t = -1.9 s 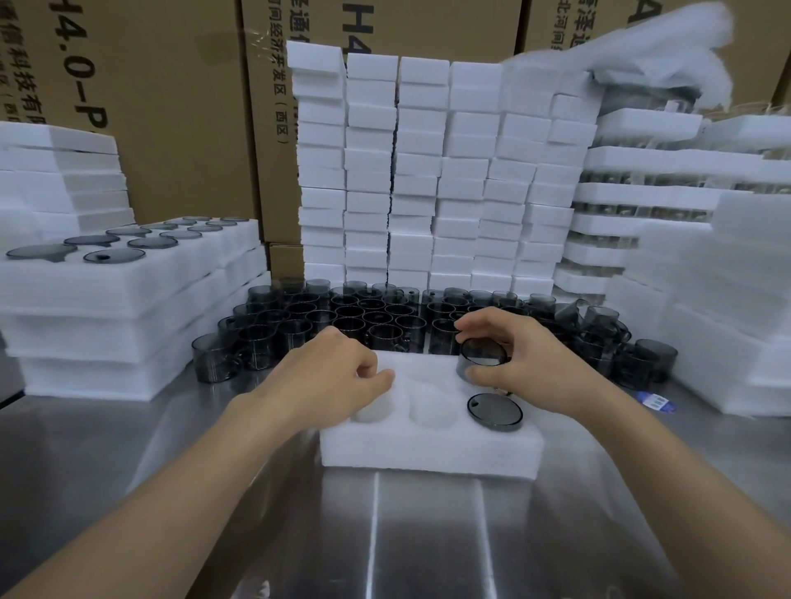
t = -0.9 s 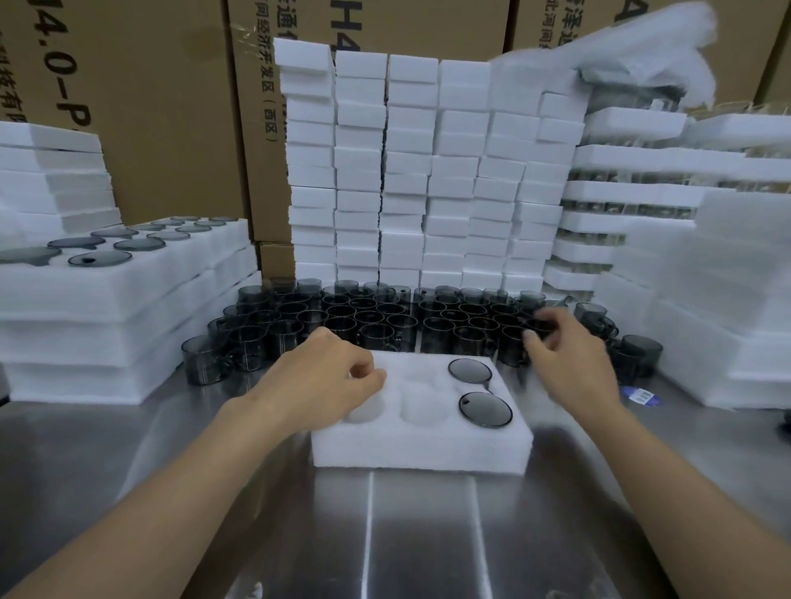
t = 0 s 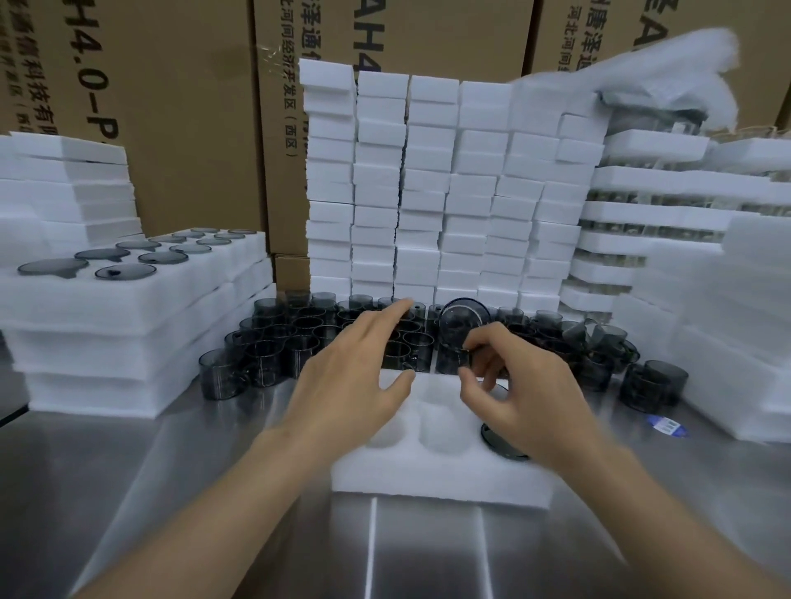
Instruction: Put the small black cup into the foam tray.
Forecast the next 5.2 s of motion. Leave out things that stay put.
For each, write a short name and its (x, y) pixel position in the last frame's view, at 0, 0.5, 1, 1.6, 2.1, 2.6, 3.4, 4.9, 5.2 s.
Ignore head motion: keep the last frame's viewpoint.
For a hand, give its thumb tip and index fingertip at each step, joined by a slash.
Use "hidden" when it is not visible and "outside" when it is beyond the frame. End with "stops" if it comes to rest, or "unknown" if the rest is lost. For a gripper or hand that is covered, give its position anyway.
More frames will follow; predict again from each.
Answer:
small smoky black glass cup: (463, 325) (428, 314) (425, 310) (429, 322) (436, 307) (442, 317) (433, 361) (439, 395) (439, 394)
small smoky black glass cup: (221, 374) (221, 374) (221, 374) (221, 374) (221, 374) (221, 374) (221, 374) (221, 374) (261, 365)
left hand: (417, 368)/(412, 295) (431, 341)/(413, 286) (443, 336)/(412, 262) (454, 349)/(429, 277) (404, 291)/(444, 313) (414, 300)/(451, 333) (423, 344)/(429, 335) (382, 368)/(409, 349) (281, 365)/(260, 327)
right hand: (462, 376)/(463, 353) (450, 368)/(451, 317) (450, 331)/(441, 324) (457, 318)/(423, 335) (451, 336)/(450, 295) (467, 329)/(453, 289) (451, 362)/(451, 350) (447, 387)/(432, 379) (448, 386)/(436, 382)

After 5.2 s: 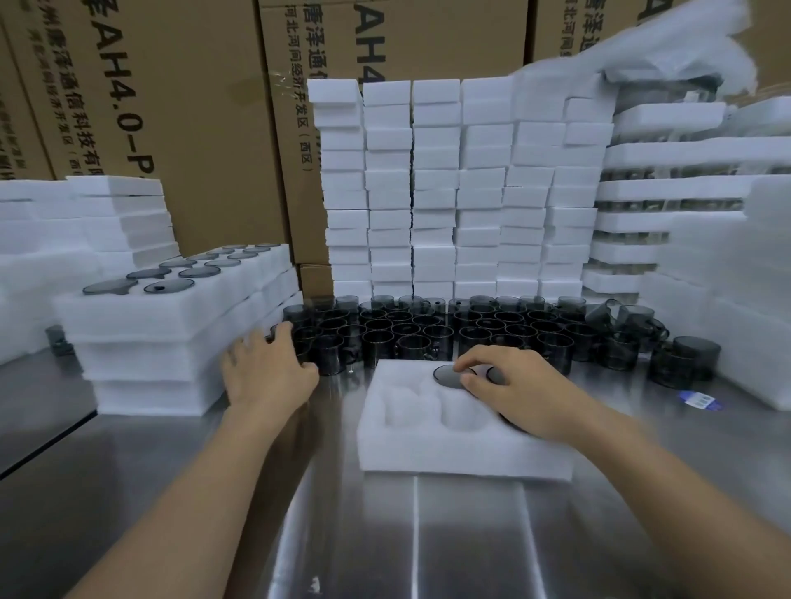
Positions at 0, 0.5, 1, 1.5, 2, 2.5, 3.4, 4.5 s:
small smoky black glass cup: (291, 361) (357, 339) (443, 311) (437, 296) (419, 304) (439, 295) (443, 318) (449, 353)
left hand: (309, 363)/(288, 329) (314, 374)/(284, 339) (445, 332)/(426, 268) (453, 321)/(414, 269) (431, 299)/(401, 272) (422, 324)/(417, 273) (453, 343)/(435, 294) (456, 375)/(439, 328)
right hand: (466, 371)/(455, 369) (466, 372)/(455, 371) (451, 347)/(451, 336) (478, 318)/(476, 305) (456, 332)/(452, 291) (475, 311)/(469, 296) (452, 334)/(462, 293) (448, 336)/(449, 324)

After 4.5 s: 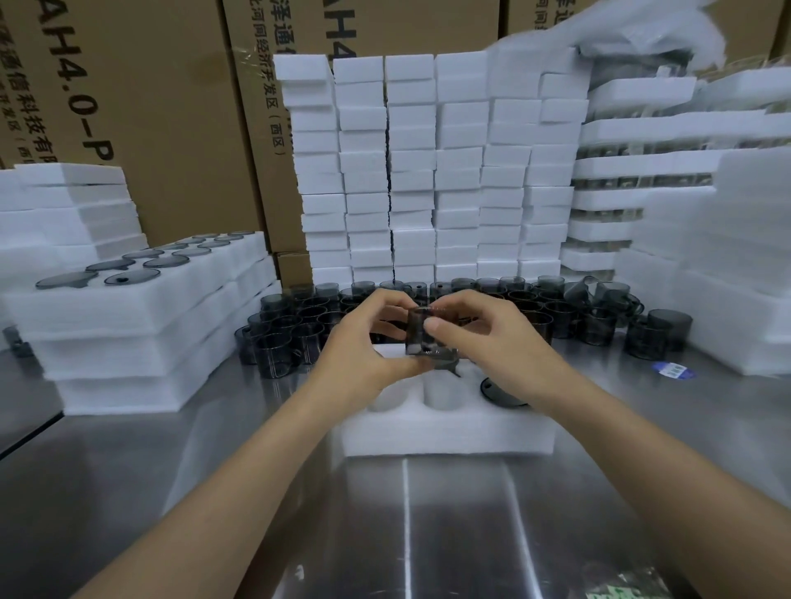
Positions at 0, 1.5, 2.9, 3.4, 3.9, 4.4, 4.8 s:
small smoky black glass cup: (429, 333) (441, 381) (440, 392) stops
small smoky black glass cup: (274, 354) (274, 354) hidden hidden (398, 294) (408, 284) (401, 301)
left hand: (437, 356)/(418, 310) (394, 350)/(416, 348) (308, 344)/(261, 320) (346, 348)/(303, 328) (429, 315)/(394, 259) (414, 319)/(398, 254) (431, 310)/(383, 249)
right hand: (427, 316)/(429, 305) (418, 373)/(408, 374) (442, 405)/(436, 382) (424, 382)/(433, 378) (431, 327)/(425, 307) (422, 330)/(426, 313) (418, 335)/(439, 294)

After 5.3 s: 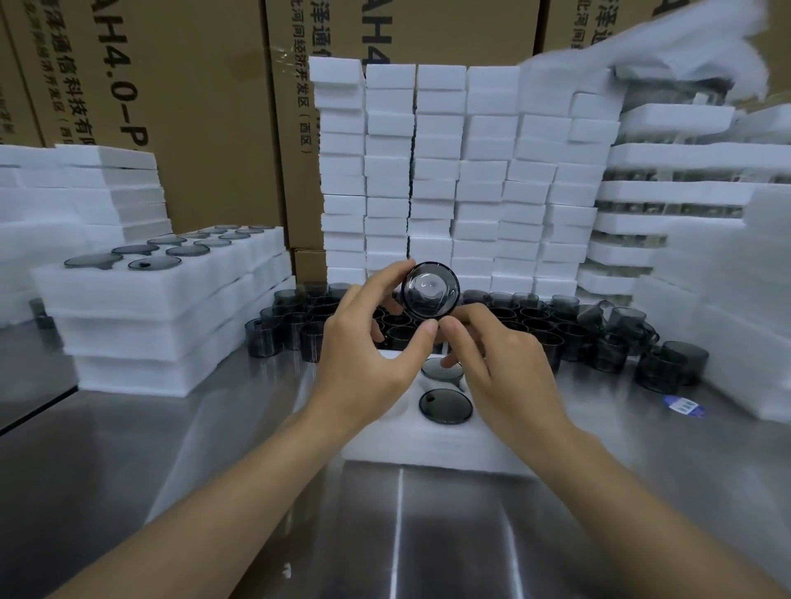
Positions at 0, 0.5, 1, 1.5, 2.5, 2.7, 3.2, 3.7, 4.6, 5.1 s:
small smoky black glass cup: (430, 290) (425, 293) (434, 309) (460, 325) (412, 328) (411, 332) (385, 346) (385, 351) (388, 357) (388, 364)
left hand: (427, 318)/(407, 261) (427, 324)/(408, 270) (438, 334)/(416, 283) (434, 343)/(424, 273) (409, 326)/(419, 301) (428, 340)/(412, 302) (394, 363)/(395, 322) (401, 375)/(400, 329) (396, 347)/(405, 319) (396, 365)/(406, 339)
right hand: (450, 321)/(441, 327) (441, 324)/(444, 304) (448, 341)/(459, 281) (440, 349)/(462, 300) (420, 355)/(431, 319) (425, 351)/(430, 325) (438, 368)/(401, 341) (432, 375)/(402, 354) (422, 376)/(403, 364) (424, 380)/(401, 382)

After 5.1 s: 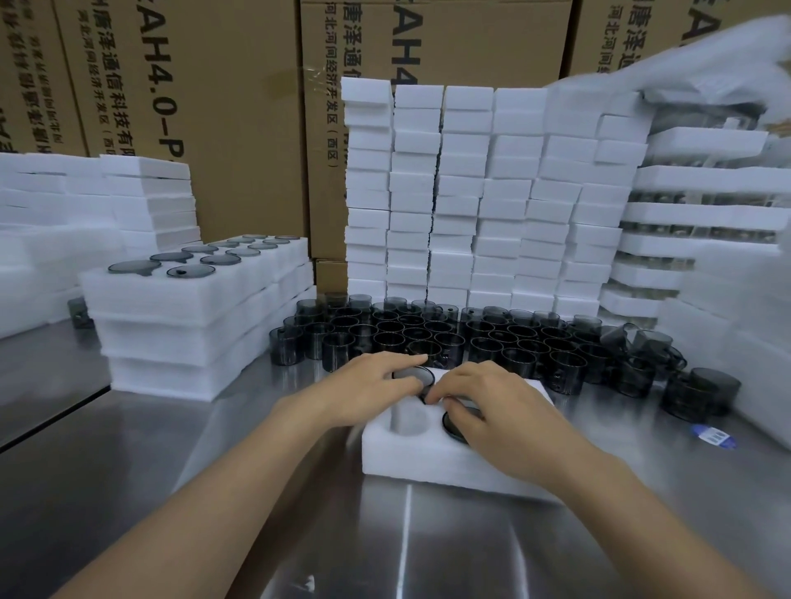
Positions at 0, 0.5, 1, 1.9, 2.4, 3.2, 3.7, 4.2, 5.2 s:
small smoky black glass cup: (565, 373) (565, 373) (576, 387) (507, 358) (498, 327) (481, 301) (470, 310) (476, 326) (463, 335)
left hand: (419, 379)/(427, 354) (418, 377)/(424, 355) (416, 377)/(424, 356) (455, 362)/(468, 344) (436, 334)/(442, 324) (426, 312)/(432, 305) (441, 329)/(455, 349) (432, 321)/(434, 344) (438, 315)/(450, 316)
right hand: (447, 396)/(423, 397) (567, 386)/(574, 353) (563, 399)/(578, 396) (471, 358)/(496, 342) (480, 353)/(498, 293) (489, 335)/(504, 292) (482, 334)/(495, 290) (469, 356)/(480, 295) (460, 362)/(483, 310)

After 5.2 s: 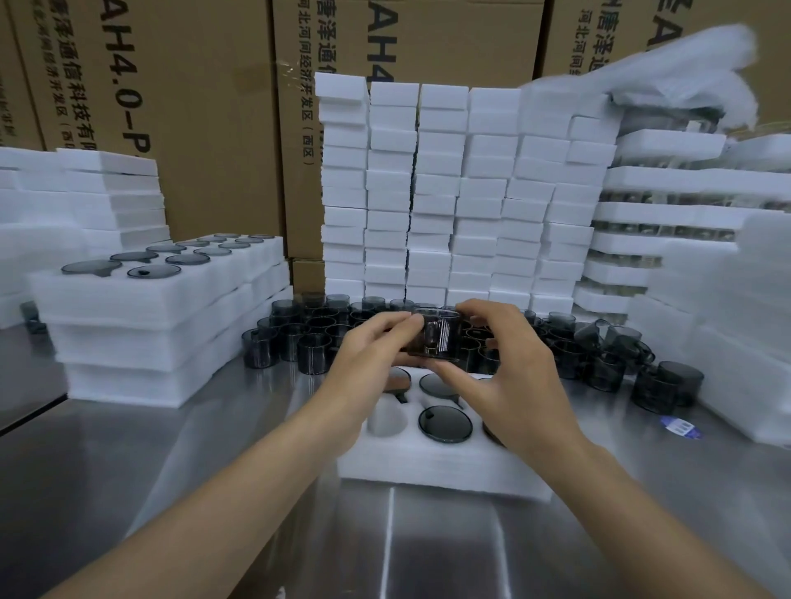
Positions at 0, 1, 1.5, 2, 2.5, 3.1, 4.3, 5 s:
small smoky black glass cup: (434, 333) (437, 338) (440, 358) (430, 356) (422, 357) (420, 354) (382, 403) (383, 406)
left hand: (413, 314)/(425, 315) (436, 330)/(422, 306) (445, 340)/(430, 322) (450, 347)/(432, 321) (439, 340)/(435, 343) (412, 312)/(431, 348) (391, 400)/(395, 374) (398, 410)/(382, 387)
right hand: (435, 361)/(458, 308) (441, 370)/(458, 318) (445, 382)/(447, 329) (451, 383)/(444, 323) (426, 389)/(434, 325) (423, 379)/(437, 366) (429, 386)/(425, 340) (430, 384)/(426, 341)

